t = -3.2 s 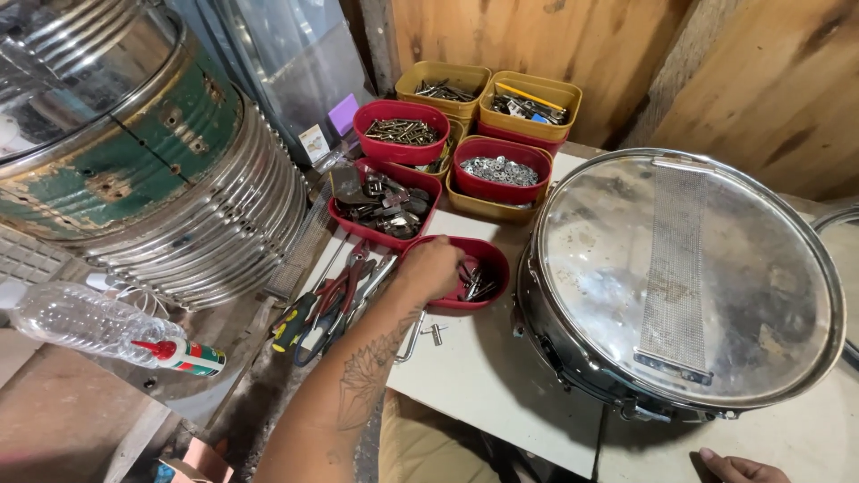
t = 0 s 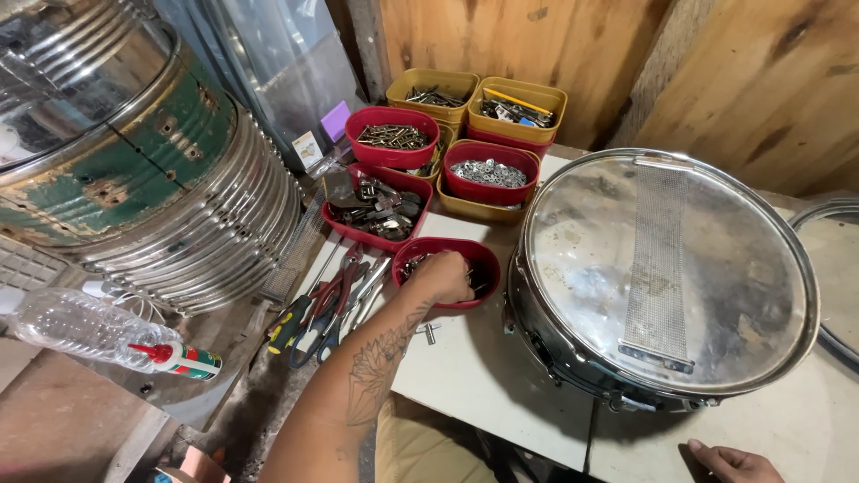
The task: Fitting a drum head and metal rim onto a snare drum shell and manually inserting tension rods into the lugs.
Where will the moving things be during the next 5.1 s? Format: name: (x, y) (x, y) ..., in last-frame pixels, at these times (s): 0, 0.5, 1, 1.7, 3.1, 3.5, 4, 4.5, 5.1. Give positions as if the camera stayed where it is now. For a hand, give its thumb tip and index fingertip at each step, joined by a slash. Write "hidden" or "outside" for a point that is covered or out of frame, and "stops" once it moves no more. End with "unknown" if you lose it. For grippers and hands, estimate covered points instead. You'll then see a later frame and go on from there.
silver tension rod: hidden hidden hidden (452, 273) (542, 421) (526, 405) (534, 362) stops
dark tension rod: hidden hidden hidden hidden (557, 433) (548, 424) (550, 393) (544, 383) (545, 379)
left hand: (471, 299)/(458, 292) (468, 287)/(457, 290) (474, 292)/(465, 290) (458, 277)/(458, 271) (539, 418)/(539, 394) (531, 372)/(522, 362) (547, 363)/(527, 365) (539, 377)/(533, 365) (547, 382)/(537, 365)

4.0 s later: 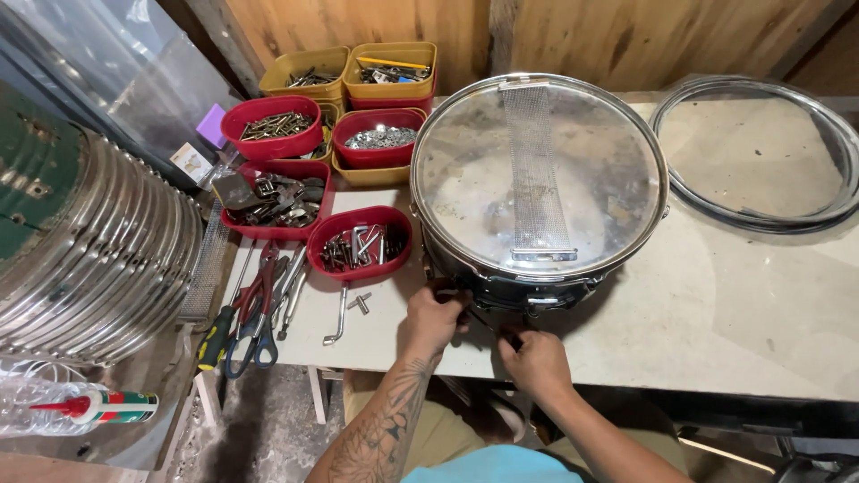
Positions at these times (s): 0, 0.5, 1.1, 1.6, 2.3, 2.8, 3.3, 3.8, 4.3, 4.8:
silver tension rod: (456, 298) (463, 300) (459, 300) (465, 297) (471, 288) (477, 278) (486, 264) (488, 266) hidden hidden
left hand: (467, 294)/(452, 302) (463, 309)/(459, 301) (469, 310)/(461, 299) (472, 307)/(465, 308) (480, 306)/(465, 307) (478, 279)/(469, 273) (484, 259)/(471, 250) (487, 269)/(486, 261) stops
right hand: (502, 340)/(527, 363) (484, 332)/(503, 341) (491, 331)/(499, 337) (496, 330)/(501, 342) (489, 327)/(498, 337) (475, 304)/(487, 305) stops

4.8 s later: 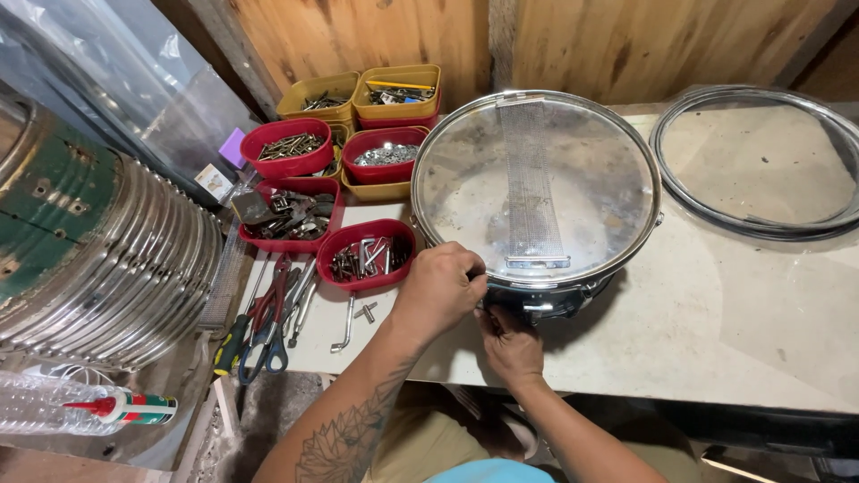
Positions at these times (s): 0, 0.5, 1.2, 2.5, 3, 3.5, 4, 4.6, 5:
left hand: (482, 277)/(482, 271) (459, 285)/(453, 275) (475, 315)/(460, 325) (475, 305)/(469, 316) (485, 316)/(470, 318) (479, 312)/(461, 323) (485, 300)/(463, 312) (481, 298)/(475, 296) (482, 298)/(474, 297)
right hand: (476, 310)/(486, 313) (478, 314)/(487, 315) (516, 322)/(515, 311) (475, 282)/(488, 272) (483, 284)/(501, 280) (485, 341)/(489, 361) (482, 330)/(484, 350) (482, 330)/(484, 342) (504, 330)/(504, 341)

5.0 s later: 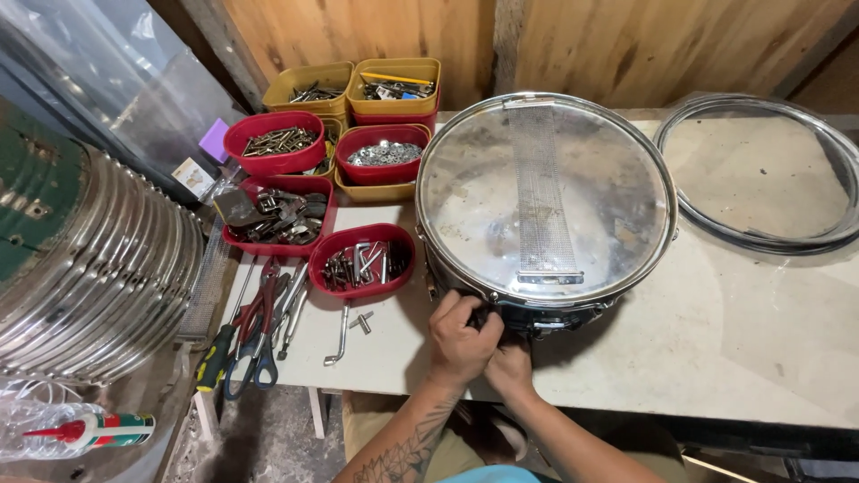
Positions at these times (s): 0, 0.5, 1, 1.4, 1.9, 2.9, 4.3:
right hand: (505, 340)/(504, 350) (543, 353)/(540, 361) (516, 350)/(514, 358) (486, 338)/(484, 346) stops

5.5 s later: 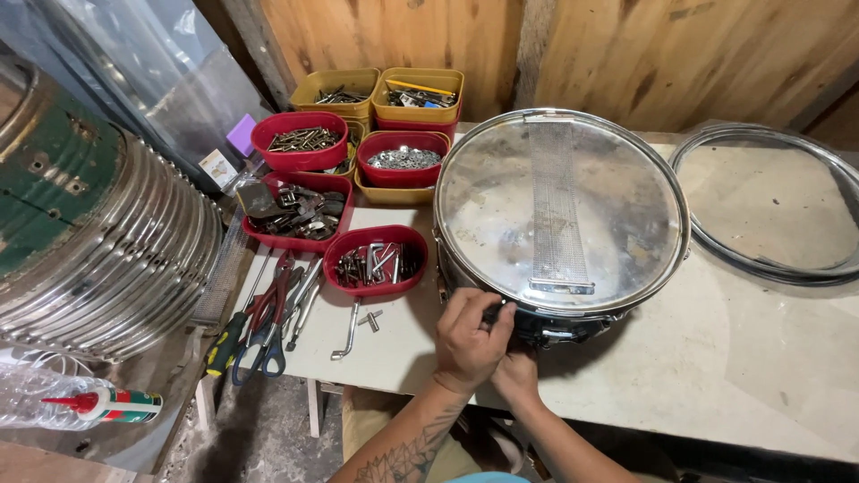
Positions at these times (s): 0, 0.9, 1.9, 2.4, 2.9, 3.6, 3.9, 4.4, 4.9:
silver tension rod: (499, 306) (441, 282) (268, 381) (174, 435) (294, 402) (295, 404) (300, 405) (309, 404) (348, 377)
left hand: (509, 304)/(497, 300) (452, 278)/(448, 275) (212, 388)/(163, 397) (184, 414)/(144, 422) (303, 388)/(286, 376) (304, 394)/(293, 380) (310, 393)/(299, 379) (317, 395)/(307, 380) (353, 376)/(349, 368)
right hand: (485, 349)/(484, 354) (488, 326)/(477, 350) (492, 329)/(484, 340) (491, 329)/(485, 338) (491, 331)/(485, 336) (488, 330)/(483, 341) (488, 330)/(482, 341) (490, 337)/(482, 358) (498, 340)/(486, 374)

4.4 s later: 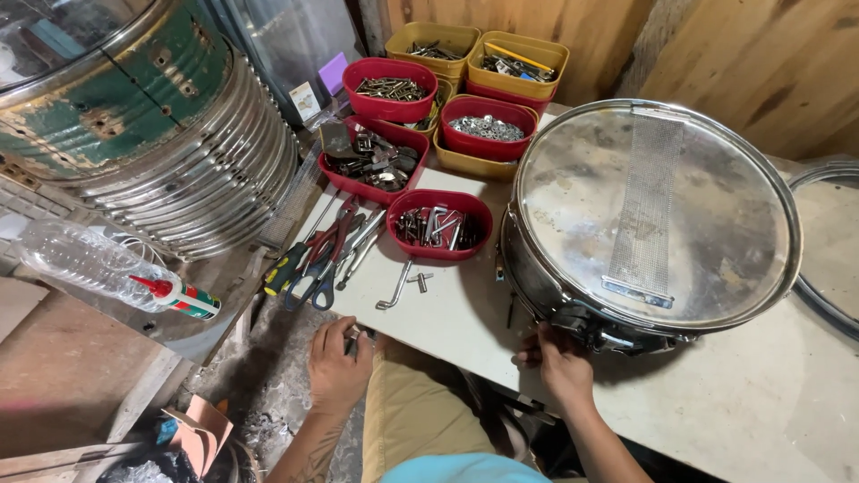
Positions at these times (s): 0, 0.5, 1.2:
silver tension rod: (350, 342) (392, 327) (421, 330)
left hand: (359, 336)/(353, 320) (397, 327)/(395, 319) (427, 333)/(426, 324)
right hand: (540, 324)/(525, 343) (547, 329)/(527, 360) (497, 320)/(503, 316)

